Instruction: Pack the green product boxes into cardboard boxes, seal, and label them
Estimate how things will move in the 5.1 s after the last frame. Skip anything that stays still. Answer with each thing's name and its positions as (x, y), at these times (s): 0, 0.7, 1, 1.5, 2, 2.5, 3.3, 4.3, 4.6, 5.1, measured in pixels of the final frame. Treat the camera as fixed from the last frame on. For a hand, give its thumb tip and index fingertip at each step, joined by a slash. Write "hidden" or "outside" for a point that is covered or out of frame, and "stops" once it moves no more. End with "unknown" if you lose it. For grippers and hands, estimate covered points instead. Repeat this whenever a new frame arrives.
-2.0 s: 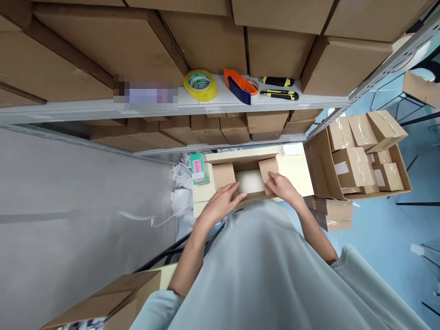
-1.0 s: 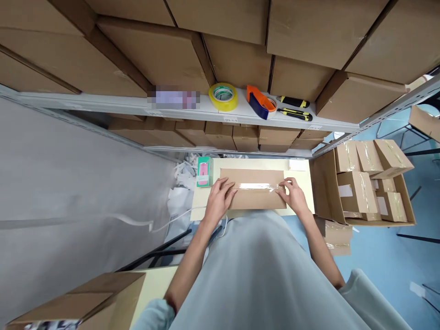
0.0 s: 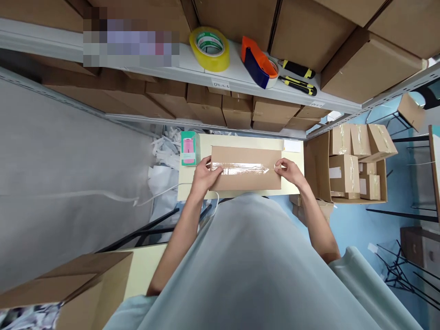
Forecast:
long brown cardboard box: (246, 169) (248, 171) (248, 170) (248, 170) (247, 171) (253, 171) (233, 164) stops
orange and blue tape dispenser: (258, 63) (258, 63) (258, 63) (258, 63) (258, 63) (258, 63) (252, 69) (251, 160) (257, 167) (263, 179)
nearly empty white tape roll: (272, 68) (272, 68) (272, 68) (272, 68) (272, 68) hidden hidden (267, 154) (268, 153) (272, 157)
right hand: (275, 169)/(277, 168) (277, 172)/(276, 167) (276, 172)/(276, 168) (276, 173)/(276, 168) (275, 172)/(275, 167) (274, 158)/(276, 151) (255, 89)/(256, 80) (247, 180)/(243, 172) (262, 180)/(257, 183) (272, 179)/(265, 185)

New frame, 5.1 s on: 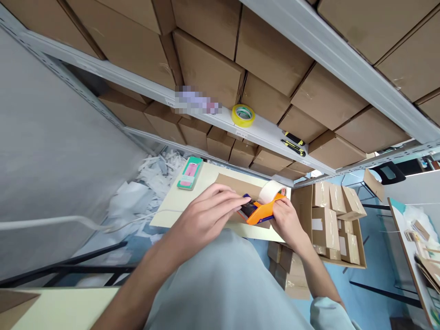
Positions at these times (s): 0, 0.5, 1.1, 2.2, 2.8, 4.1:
long brown cardboard box: (237, 191) (237, 191) (237, 191) (237, 191) (237, 191) (249, 202)
orange and blue tape dispenser: (261, 210) (251, 210) (252, 219) (257, 211) (250, 200) (259, 204)
nearly empty white tape roll: (271, 193) (261, 197) hidden hidden hidden hidden
left hand: (234, 207)/(254, 199) (228, 205)/(239, 204) (221, 203)/(225, 195) (184, 188)/(184, 172) (197, 190)/(192, 177) (228, 192)/(220, 183)
right hand: (270, 210)/(263, 214) (250, 219)/(255, 217) (249, 231)/(260, 232) (245, 222)/(261, 222) (242, 207)/(255, 209) (260, 212)/(267, 214)

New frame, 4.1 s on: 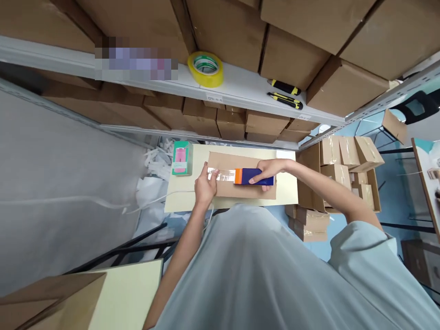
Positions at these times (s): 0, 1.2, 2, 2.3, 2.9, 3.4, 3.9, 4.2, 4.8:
orange and blue tape dispenser: (252, 177) (301, 180) (292, 180) (293, 181) (281, 171) (258, 167) (249, 172) (246, 177) (241, 181)
nearly empty white tape roll: hidden hidden hidden (303, 186) (299, 172) (275, 169) (264, 176) (263, 179) (293, 166)
right hand: (249, 187)/(261, 186) (300, 188)/(303, 186) (291, 186)/(294, 189) (293, 188)/(295, 188) (288, 183)/(285, 178) (261, 182)/(258, 171) (264, 179)/(267, 170) (265, 180)/(266, 174) (296, 170)/(302, 162)

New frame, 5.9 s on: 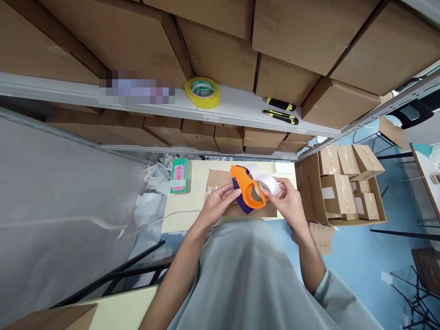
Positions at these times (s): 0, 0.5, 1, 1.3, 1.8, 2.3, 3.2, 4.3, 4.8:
orange and blue tape dispenser: (247, 189) (239, 193) stops
nearly empty white tape roll: (268, 187) (271, 185) (272, 180) (272, 186) (276, 192) (297, 184) (296, 130) (237, 97) (233, 96)
left hand: (243, 189)/(244, 185) (235, 194)/(230, 191) (262, 182)/(260, 173) (261, 187)/(270, 173) (264, 194)/(276, 180) (287, 186)/(288, 180) (283, 136)/(284, 127) (214, 103)/(215, 91) (205, 106)/(210, 101)
right hand: (266, 191)/(274, 183) (274, 186)/(281, 182) (281, 180)/(279, 174) (279, 182)/(278, 170) (285, 185)/(278, 180) (306, 183)/(300, 181) (293, 140)/(298, 129) (236, 103)/(245, 100) (236, 110)/(241, 102)

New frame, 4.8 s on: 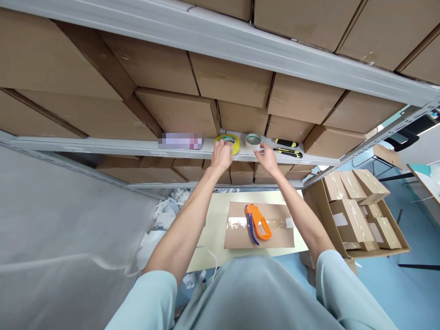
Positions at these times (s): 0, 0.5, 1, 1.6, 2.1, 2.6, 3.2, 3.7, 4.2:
yellow tape roll: (228, 143) (271, 194) (285, 211) (281, 215) (279, 212) (274, 218) (285, 222) (288, 228) (290, 230)
left hand: (233, 150)/(235, 146) (265, 211)/(265, 199) (289, 236)/(283, 222) (286, 231)/(284, 217) (283, 224)/(280, 209) (285, 230)/(279, 219) (285, 232)/(279, 222) (287, 237)/(282, 231) (288, 243)/(285, 232)
right hand: (255, 151)/(258, 144) (272, 209)/(270, 204) (291, 238)/(289, 222) (290, 247)/(290, 236) (287, 239)/(284, 224) (294, 219)/(283, 203) (299, 232)/(291, 211) (301, 236)/(292, 216) (304, 237)/(294, 217)

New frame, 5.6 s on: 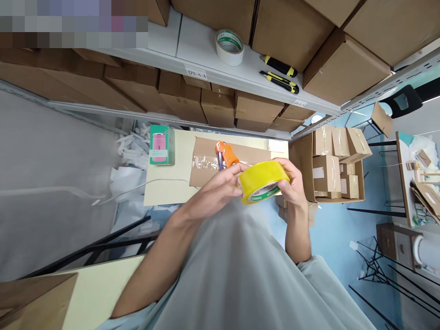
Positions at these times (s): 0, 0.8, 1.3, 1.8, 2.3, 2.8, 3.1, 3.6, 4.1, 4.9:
yellow tape roll: (264, 182) (264, 182) (261, 182) (268, 195) (267, 193) (263, 189) (259, 173) (259, 172) (258, 174) (258, 184)
left hand: (250, 191)/(256, 178) (253, 188)/(259, 176) (250, 191)/(257, 177) (256, 198)/(257, 194) (257, 196)/(261, 189) (250, 196)/(257, 184) (244, 185)/(238, 166) (236, 177)/(234, 173) (229, 175)/(235, 180) (227, 187)/(228, 193)
right hand: (278, 182)/(268, 164) (277, 182)/(268, 164) (273, 182)/(266, 166) (280, 193)/(272, 178) (277, 190)/(269, 177) (276, 186)/(267, 171) (268, 185)/(271, 164) (263, 187)/(269, 164) (251, 193)/(258, 164) (256, 203)/(261, 175)

